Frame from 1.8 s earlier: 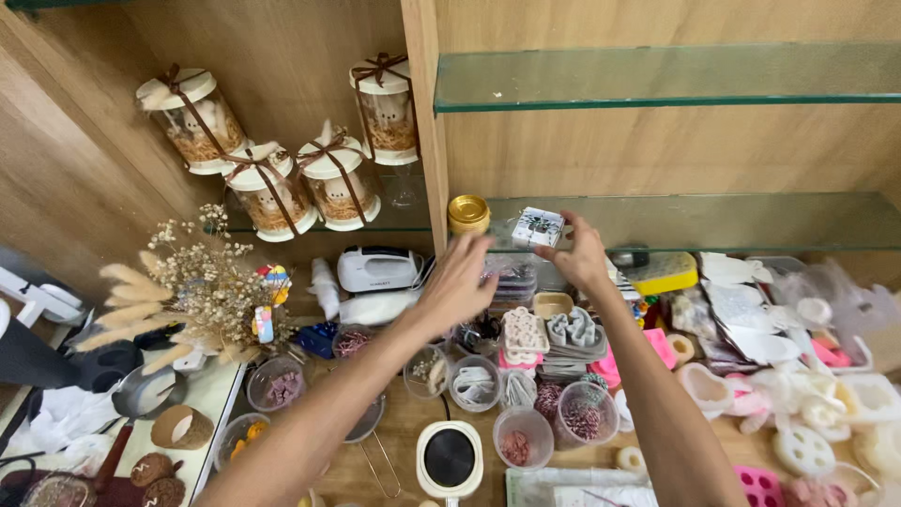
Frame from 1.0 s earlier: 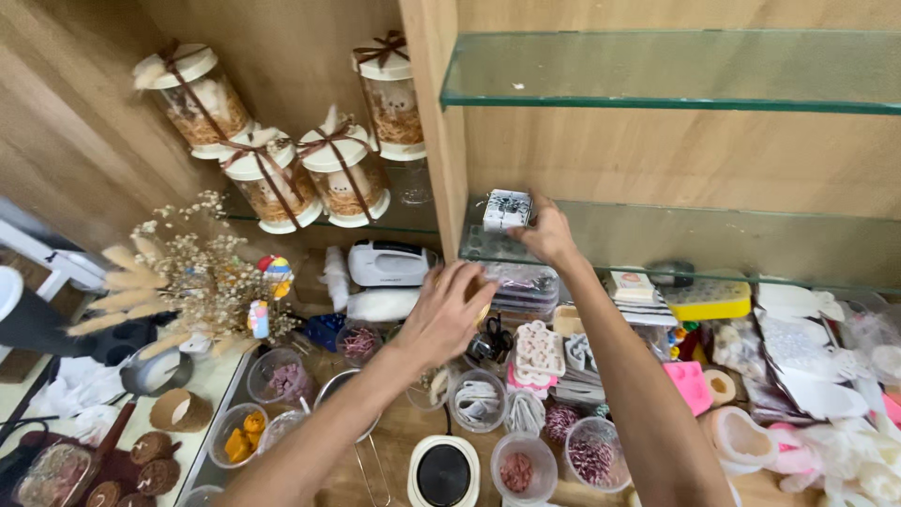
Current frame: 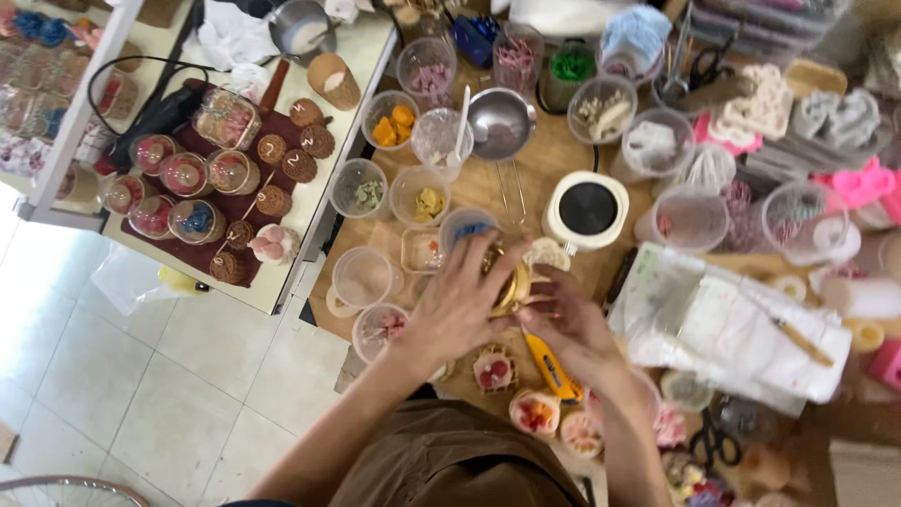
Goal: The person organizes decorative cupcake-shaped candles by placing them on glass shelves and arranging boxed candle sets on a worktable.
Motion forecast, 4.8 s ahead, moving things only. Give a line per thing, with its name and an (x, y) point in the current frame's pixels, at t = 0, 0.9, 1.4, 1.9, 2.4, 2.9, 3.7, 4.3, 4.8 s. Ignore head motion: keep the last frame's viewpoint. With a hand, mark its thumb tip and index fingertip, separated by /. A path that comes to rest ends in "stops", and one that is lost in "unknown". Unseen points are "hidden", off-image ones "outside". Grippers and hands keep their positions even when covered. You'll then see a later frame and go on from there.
small gold lidded jar: (507, 282) (550, 340) (513, 352) stops
white gift box with red twine: hidden outside outside outside outside outside (489, 472) outside outside
left hand: (521, 324)/(525, 239) (279, 463)/(274, 415) (137, 365)/(109, 331) outside (43, 204)/outside outside (421, 443)/(414, 363) (548, 159)/(544, 121) (542, 136)/(535, 107)
right hand: (525, 312)/(533, 271) (561, 344)/(594, 350) (317, 298)/(326, 280) (152, 230)/(156, 218) (81, 213)/(98, 200) (47, 275)/(73, 244) (567, 418)/(626, 376) outside outside

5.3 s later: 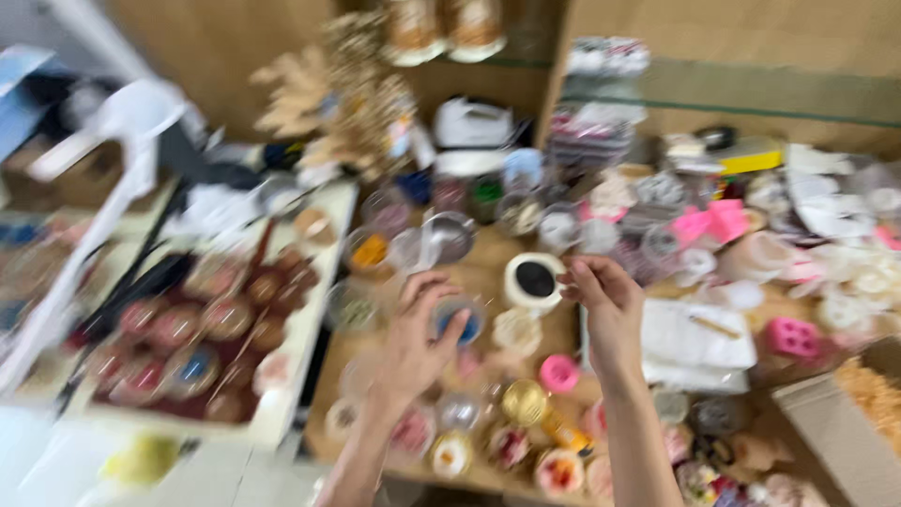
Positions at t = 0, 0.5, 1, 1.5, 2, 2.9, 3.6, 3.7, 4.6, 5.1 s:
white gift box with red twine: outside outside outside (25, 356) outside (595, 137) (571, 101) (570, 98) (577, 73) (577, 73)
left hand: (465, 315)/(457, 291) outside/(189, 500) outside (61, 370)/(2, 349) outside (431, 269)/(420, 237) (479, 195)/(472, 180) (480, 196)/(475, 183) (326, 256)/(320, 238) outside
right hand: (577, 265)/(568, 261) (383, 435)/(378, 431) (203, 399)/(207, 400) (148, 373)/(154, 373) (77, 382)/(93, 364) (619, 153)/(622, 147) (586, 99)/(590, 109) (584, 98)/(589, 112) (442, 221)/(440, 231) (219, 312)/(223, 313)

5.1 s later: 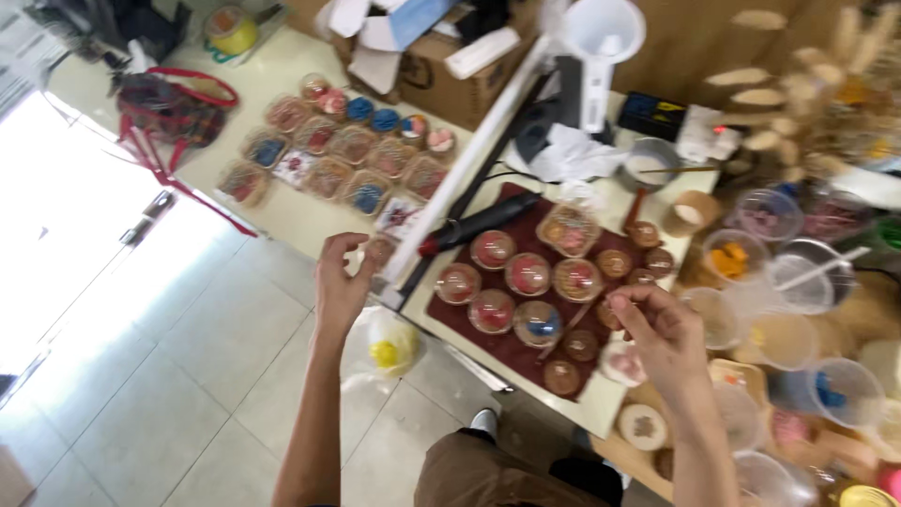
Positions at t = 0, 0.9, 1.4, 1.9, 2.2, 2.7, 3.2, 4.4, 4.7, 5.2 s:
white gift box with red twine: (400, 215) (400, 195) (605, 267) outside outside outside outside hidden hidden hidden
white gift box with red twine: (294, 168) (294, 168) (294, 168) (294, 168) (294, 168) (294, 168) (294, 168) (294, 168) (294, 168) (313, 162)
left hand: (375, 251)/(368, 236) (406, 219)/(375, 188) (598, 306)/(590, 218) outside/(884, 285) outside outside outside (497, 287)/(490, 266) (338, 224)/(324, 205) (323, 187)/(308, 163)
right hand: (623, 302)/(616, 300) (572, 307)/(571, 299) (646, 304)/(652, 275) outside outside outside outside (671, 288)/(664, 281) (526, 270)/(521, 262) (477, 258)/(474, 250)

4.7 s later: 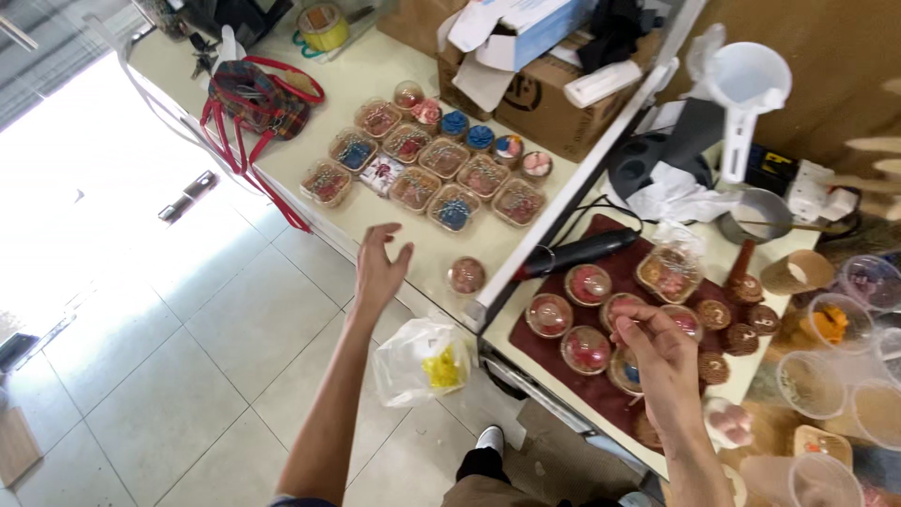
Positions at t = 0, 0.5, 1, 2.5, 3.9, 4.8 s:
white gift box with red twine: (381, 173) (377, 174) (347, 190) outside hidden hidden
left hand: (411, 246)/(399, 225) (381, 200)/(369, 173) (372, 210)/(327, 193) outside outside outside
right hand: (624, 324)/(617, 314) (569, 303)/(563, 293) (549, 296)/(543, 289) outside outside outside

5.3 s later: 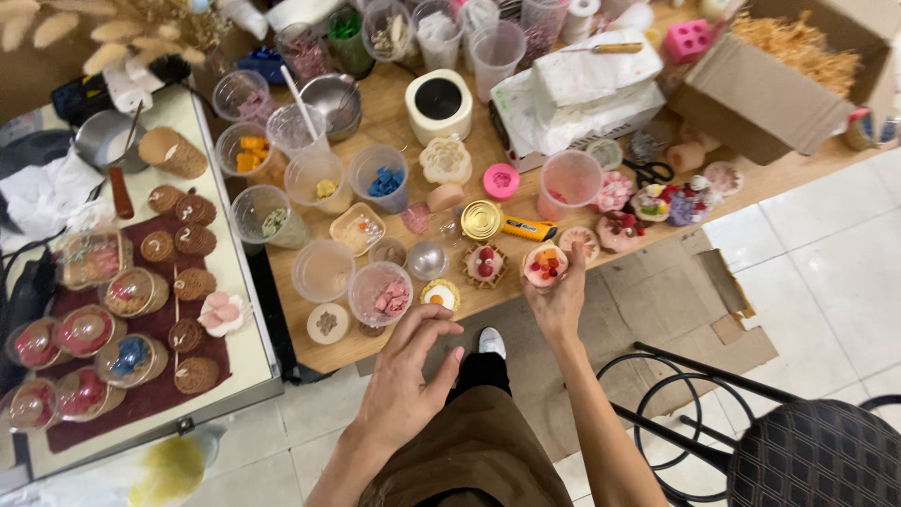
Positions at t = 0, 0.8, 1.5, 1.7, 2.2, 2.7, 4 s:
layered cake candle with orange and red fruit: (545, 265) outside outside outside outside outside outside
left hand: (459, 352)/(456, 330) outside outside outside outside outside (454, 285)/(427, 257)
right hand: (524, 276)/(578, 243) outside outside outside outside outside (478, 295)/(510, 233)

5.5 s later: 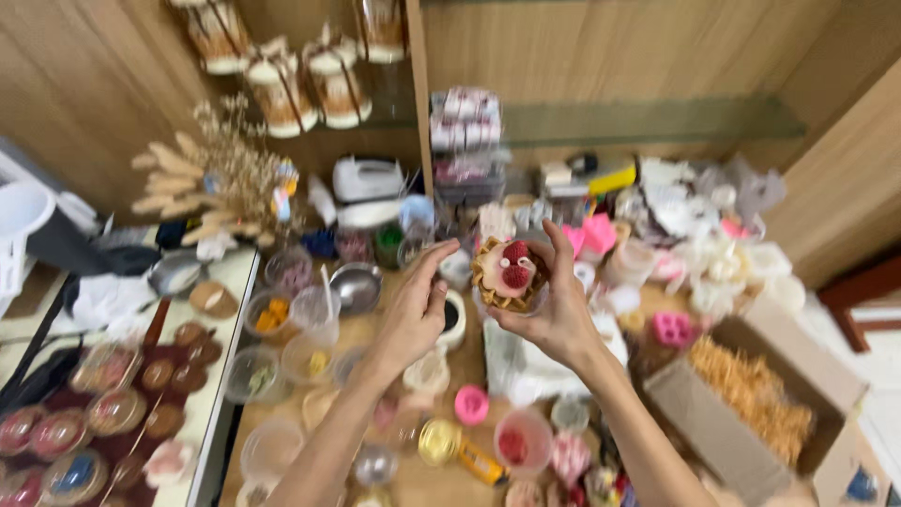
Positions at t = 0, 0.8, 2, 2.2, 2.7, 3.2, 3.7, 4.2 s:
pink raspberry tart candle: (510, 273) outside outside outside outside hidden hidden hidden
fried egg tart candle: hidden hidden hidden hidden hidden (352, 482) (361, 500) (380, 495)
left hand: (442, 284)/(451, 244) (428, 102)/outside (430, 98)/(435, 3) (431, 98)/(435, 2) (459, 156)/(436, 79) (355, 449)/(336, 408) outside/(303, 481) outside/(322, 481)
right hand: (494, 313)/(548, 219) (489, 21)/outside (477, 18)/outside (477, 9)/outside (530, 92)/(535, 100) (462, 392)/(457, 378) outside/(406, 463) outside/(415, 466)

